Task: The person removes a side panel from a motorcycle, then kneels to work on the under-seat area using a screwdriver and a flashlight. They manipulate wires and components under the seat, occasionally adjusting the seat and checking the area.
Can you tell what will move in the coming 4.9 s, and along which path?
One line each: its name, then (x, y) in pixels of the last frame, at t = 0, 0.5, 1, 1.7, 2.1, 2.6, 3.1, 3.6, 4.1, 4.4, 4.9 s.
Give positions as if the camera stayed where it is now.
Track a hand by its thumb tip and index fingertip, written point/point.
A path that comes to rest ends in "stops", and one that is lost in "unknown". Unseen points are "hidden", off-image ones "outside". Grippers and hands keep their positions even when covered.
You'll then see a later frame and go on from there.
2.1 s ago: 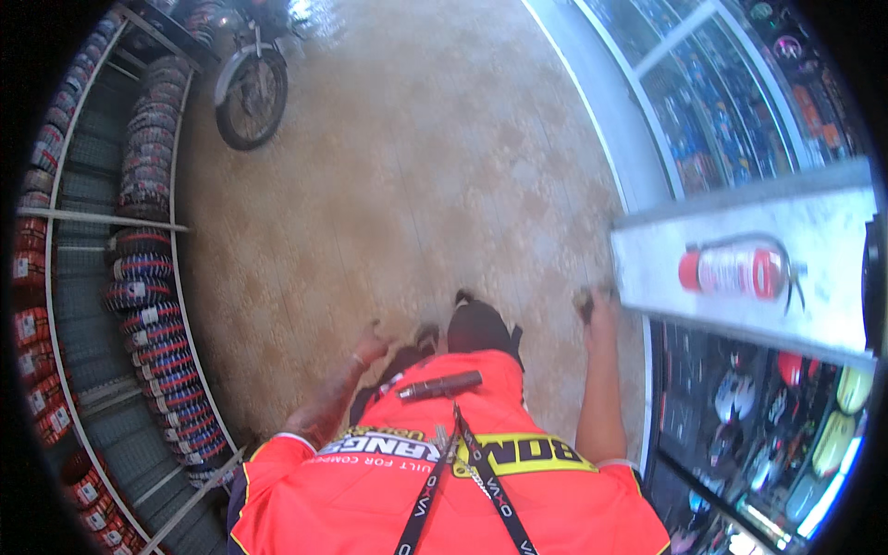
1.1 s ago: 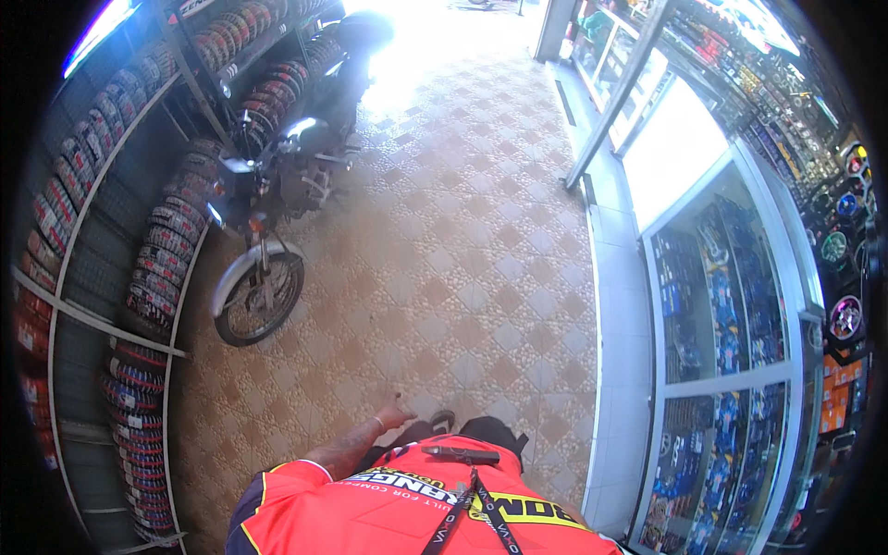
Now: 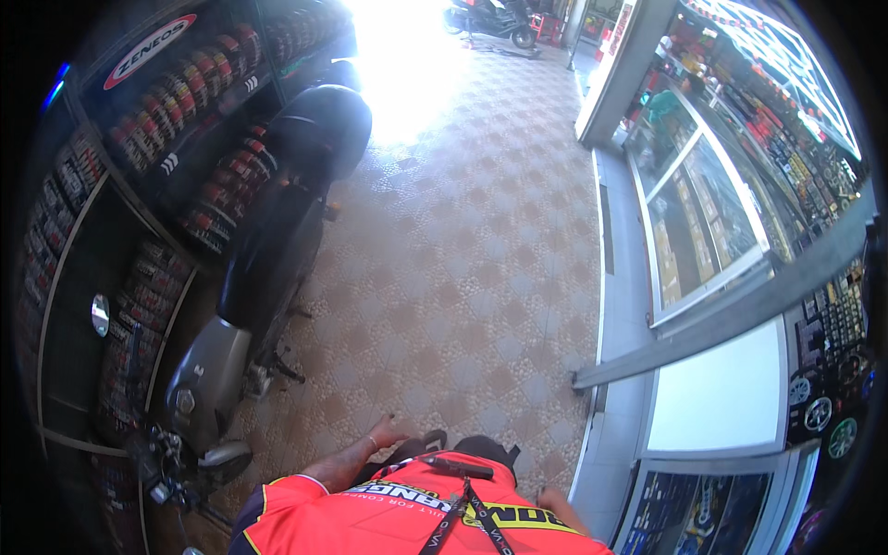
yellow-handled screwdriver: (545, 433) (554, 297) (523, 164) (496, 80) (495, 82) (496, 74) (490, 42) (497, 57) (488, 18) (489, 35) (489, 20)
left hand: (407, 438)/(390, 416) (423, 302)/(402, 299) (431, 186)/(415, 189) (433, 108)/(419, 113) (434, 85)/(424, 90) (436, 67)/(427, 73) (445, 49)/(437, 53) (446, 43)/(439, 47) (453, 30)/(447, 33) (453, 28)/(447, 31) (456, 22)/(450, 24)
right hand: (533, 496)/(540, 489) (549, 293)/(555, 292) (518, 164)/(524, 163) (490, 79)/(494, 79) (491, 81)/(496, 84) (492, 73)/(498, 75) (487, 42)/(492, 41) (492, 56)/(497, 58) (487, 19)/(489, 17) (487, 34)/(491, 36) (487, 20)/(489, 21)

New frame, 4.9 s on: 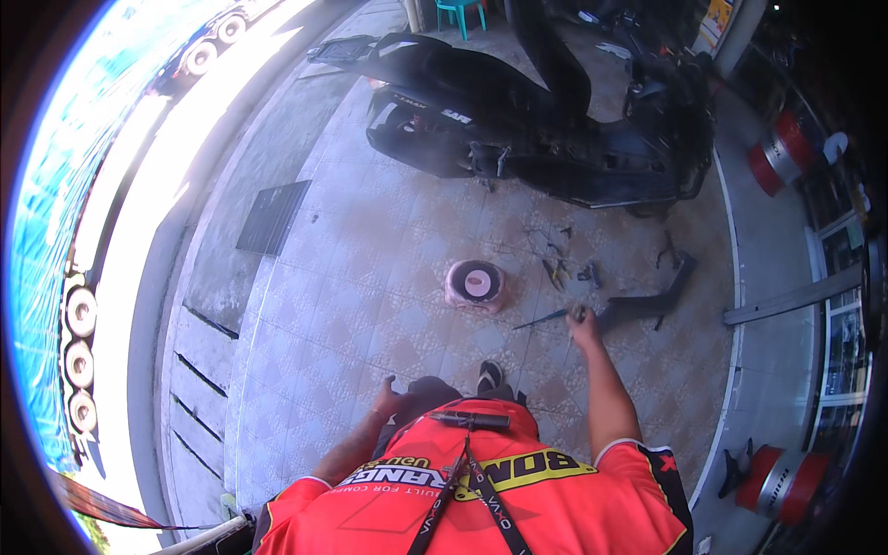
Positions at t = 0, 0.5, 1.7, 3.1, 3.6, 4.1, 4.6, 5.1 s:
yellow-handled screwdriver: (577, 315) (542, 219) hidden (554, 95) (555, 83) (557, 90) stops
left hand: (412, 398)/(391, 379) (422, 322)/(405, 311) (484, 191)/(462, 173) (486, 195)/(465, 179) stops
right hand: (567, 321)/(579, 314) (548, 202)/(551, 206) (539, 108)/(540, 107) (556, 85)/(556, 83) (550, 81)/(556, 77) (553, 81)/(562, 77) (552, 85)/(559, 81) (555, 95)/(559, 95)

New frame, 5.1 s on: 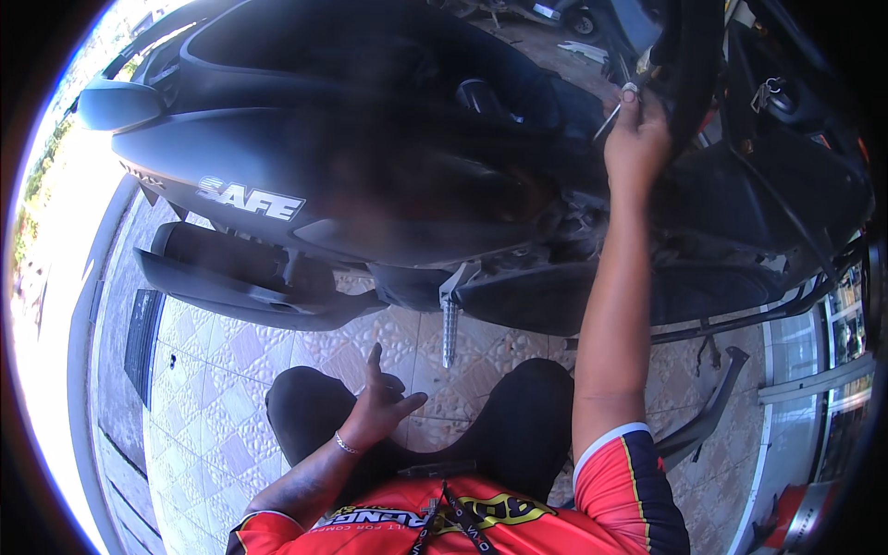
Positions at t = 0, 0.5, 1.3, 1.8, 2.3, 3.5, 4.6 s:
yellow-handled screwdriver: (629, 92) (625, 93) (625, 92) (628, 90) (627, 85) (655, 278) (580, 33)
right hand: (620, 87)/(624, 86) (605, 111)/(610, 113) (603, 112)/(603, 108) (603, 109)/(601, 103) (609, 108)/(605, 100) (639, 304)/(645, 304) (566, 43)/(572, 28)

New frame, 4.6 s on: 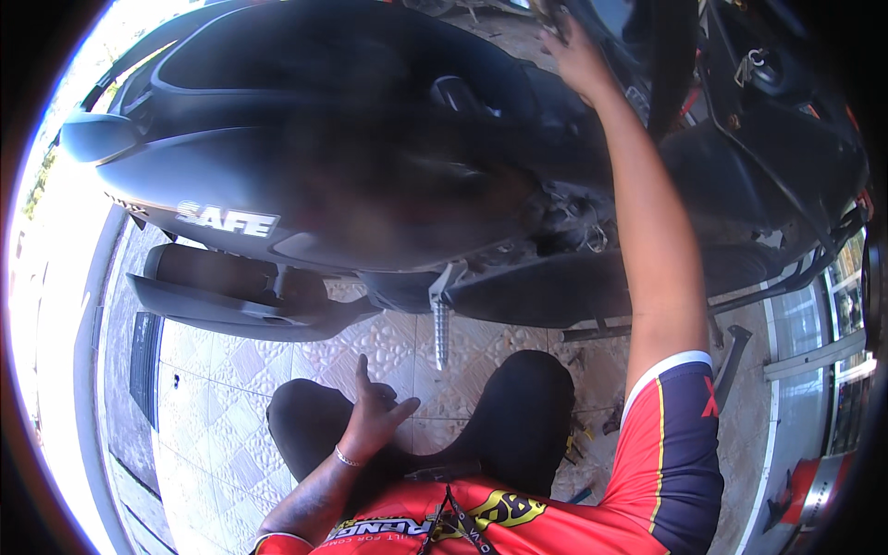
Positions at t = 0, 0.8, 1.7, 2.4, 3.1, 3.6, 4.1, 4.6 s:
yellow-handled screwdriver: (552, 19) (563, 29) stops
right hand: (538, 31)/(544, 15) (545, 44)/(564, 22) stops

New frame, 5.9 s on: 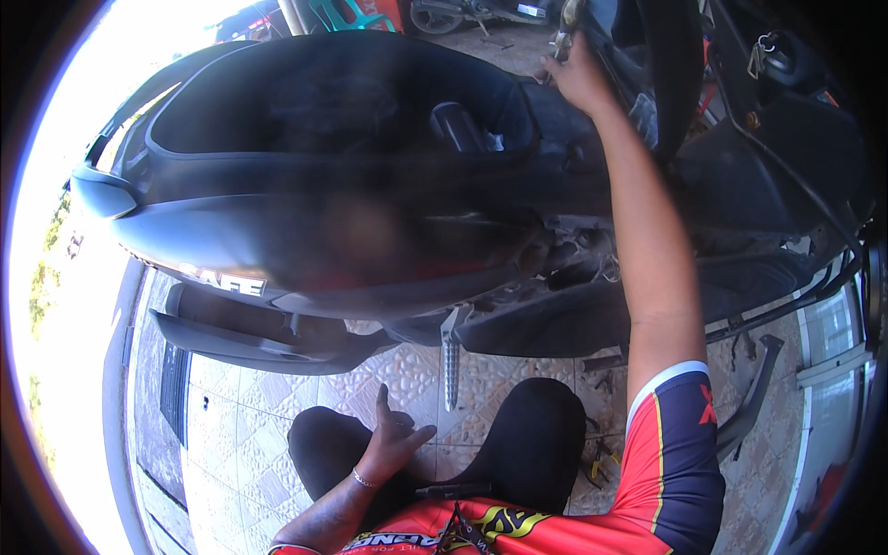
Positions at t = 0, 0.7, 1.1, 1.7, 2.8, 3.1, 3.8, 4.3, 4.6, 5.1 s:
yellow-handled screwdriver: (563, 39) (563, 38) (568, 31) (558, 31) (563, 36) (561, 36) (559, 34) (556, 32) (561, 33) (542, 26)
right hand: (542, 58)/(562, 32) (537, 60)/(555, 43) (543, 30)/(560, 33) (547, 34)/(548, 39) (535, 66)/(550, 66) (538, 61)/(543, 61) (537, 62)/(543, 60) (538, 57)/(543, 56) (542, 64)/(552, 59) (539, 76)/(547, 74)

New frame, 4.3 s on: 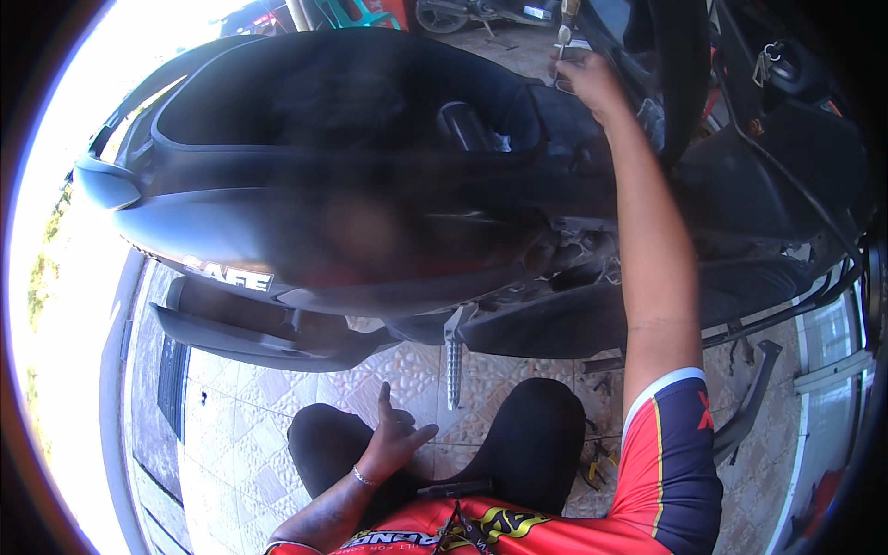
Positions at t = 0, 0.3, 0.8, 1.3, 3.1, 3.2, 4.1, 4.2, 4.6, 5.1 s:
yellow-handled screwdriver: (565, 35) (569, 36) (551, 29) (565, 108) (391, 447) (397, 442) (396, 444) (398, 443) stops
left hand: (434, 433)/(383, 388) (434, 431)/(377, 389) (433, 431)/(377, 390) (431, 429)/(382, 386) (436, 451)/(436, 449) (440, 449)/(441, 447) (441, 451)/(439, 446) stops
right hand: (546, 59)/(551, 59) (550, 66)/(559, 62) (546, 78)/(553, 77) (520, 196)/(518, 182) (575, 112)/(604, 134) (577, 115)/(607, 134) (566, 144)/(567, 104) (571, 166)/(570, 118) (575, 168)/(570, 124) (548, 98)/(572, 100)

